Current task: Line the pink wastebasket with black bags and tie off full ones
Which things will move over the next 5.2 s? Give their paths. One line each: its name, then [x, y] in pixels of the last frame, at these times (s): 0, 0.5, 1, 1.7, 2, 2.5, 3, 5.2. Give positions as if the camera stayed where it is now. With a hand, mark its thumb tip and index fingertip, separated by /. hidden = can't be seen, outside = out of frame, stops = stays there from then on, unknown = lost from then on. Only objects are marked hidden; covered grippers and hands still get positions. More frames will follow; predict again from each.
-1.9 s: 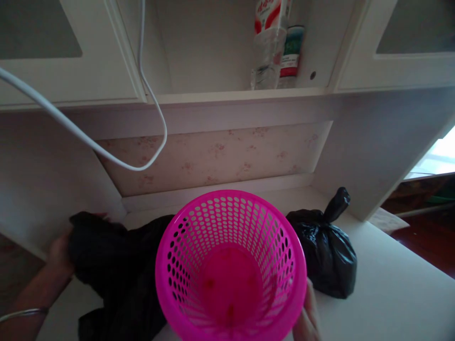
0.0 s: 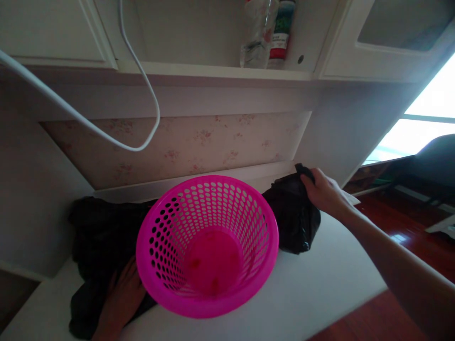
filled black trash bag: [293, 212] [309, 134] [222, 165] [217, 256] [215, 244] [212, 244] [209, 241] [211, 239]
left hand: [142, 277]/[153, 264] [143, 277]/[152, 261] [144, 268]/[146, 258] [205, 259]/[214, 236] [202, 241]/[213, 220] [200, 218]/[204, 222] [179, 206]/[182, 213] [175, 240]/[186, 218]
right hand: [301, 175]/[302, 176] [351, 32]/[347, 41] [232, 70]/[227, 77] [203, 200]/[201, 203] [200, 197]/[199, 203] [213, 219]/[213, 195] [235, 212]/[239, 218] [246, 231]/[232, 228]

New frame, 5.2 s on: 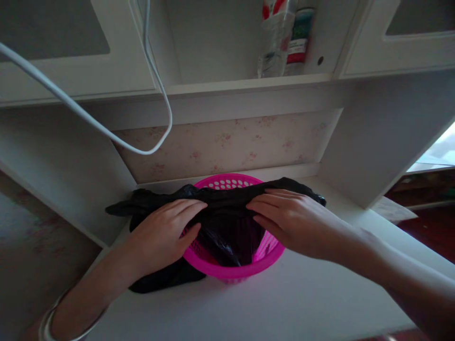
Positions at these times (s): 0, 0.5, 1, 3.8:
filled black trash bag: [227, 224] [230, 220] [232, 247] [236, 236]
left hand: [199, 222]/[207, 207] [175, 250]/[183, 246] unknown
right hand: [258, 220]/[246, 218] [295, 228]/[277, 234] [312, 277]/[303, 290] [284, 211]/[278, 206]

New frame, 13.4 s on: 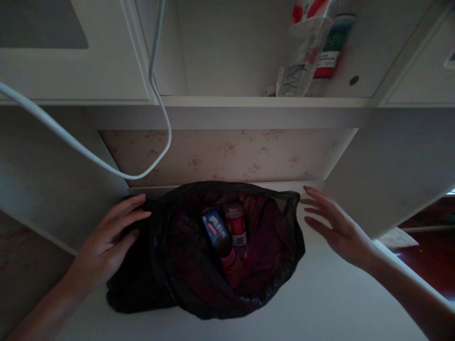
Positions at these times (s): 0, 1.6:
filled black trash bag: [227, 248] [228, 233]
left hand: [145, 228]/[151, 214] [99, 209]/[93, 200]
right hand: [304, 216]/[301, 191] [338, 212]/[317, 199]

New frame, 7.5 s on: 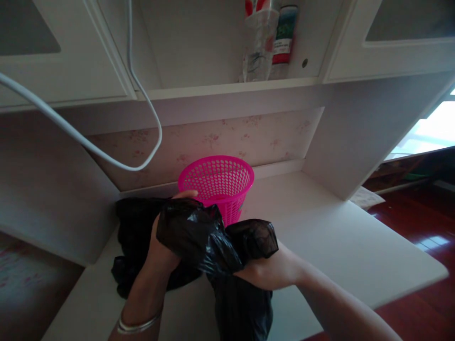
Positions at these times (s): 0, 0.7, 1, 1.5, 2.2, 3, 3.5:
filled black trash bag: [233, 273] [246, 270] [247, 269] [252, 289] [251, 296] [249, 294] [246, 291]
left hand: [191, 209]/[193, 202] [125, 221]/[110, 226] [129, 245]/[148, 211] [202, 234]/[201, 241] [226, 227]/[221, 218] [222, 222]/[221, 210] [227, 227]/[231, 217]
right hand: [214, 270]/[226, 271] [313, 210]/[311, 200] [319, 230]/[297, 212] [267, 239]/[264, 244] [255, 239]/[250, 236] [246, 237]/[247, 220] [245, 241]/[236, 233]

